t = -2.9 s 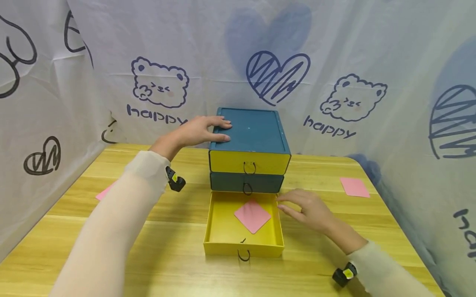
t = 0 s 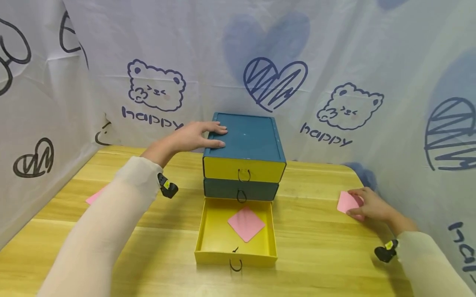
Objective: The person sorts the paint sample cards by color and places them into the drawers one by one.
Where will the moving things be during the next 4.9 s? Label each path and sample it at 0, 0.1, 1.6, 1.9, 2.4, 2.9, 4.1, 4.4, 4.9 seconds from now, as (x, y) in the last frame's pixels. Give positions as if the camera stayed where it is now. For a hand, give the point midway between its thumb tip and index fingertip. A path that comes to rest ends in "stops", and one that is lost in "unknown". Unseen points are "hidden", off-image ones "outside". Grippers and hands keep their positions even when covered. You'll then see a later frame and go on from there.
pink paint sample card: (350, 205) (350, 205) (281, 221) (257, 227) (227, 229) stops
right hand: (339, 200) (339, 200) (272, 218) (251, 225) (226, 224) (242, 206) (258, 153) stops

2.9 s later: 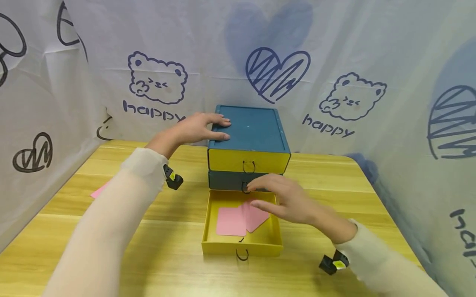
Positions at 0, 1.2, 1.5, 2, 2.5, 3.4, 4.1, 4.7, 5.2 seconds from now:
pink paint sample card: (99, 191) (99, 191) (99, 191) (99, 191) (116, 191) (116, 189) (119, 189) (131, 182) (161, 184)
right hand: (247, 196) (262, 144) stops

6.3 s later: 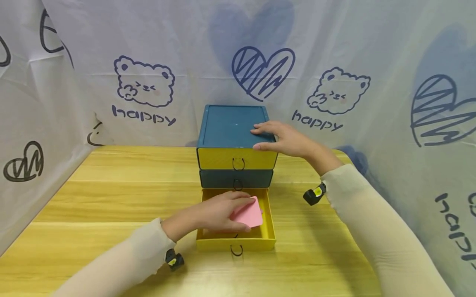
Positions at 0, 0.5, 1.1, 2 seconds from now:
pink paint sample card: (226, 220) (226, 220) (226, 220) (225, 210)
pink paint sample card: (248, 214) (253, 225) (253, 225) (250, 211)
yellow drawer with loop handle: (236, 222) (236, 222) (236, 223) (235, 212)
left hand: (250, 210) (246, 221) (244, 253) (242, 229)

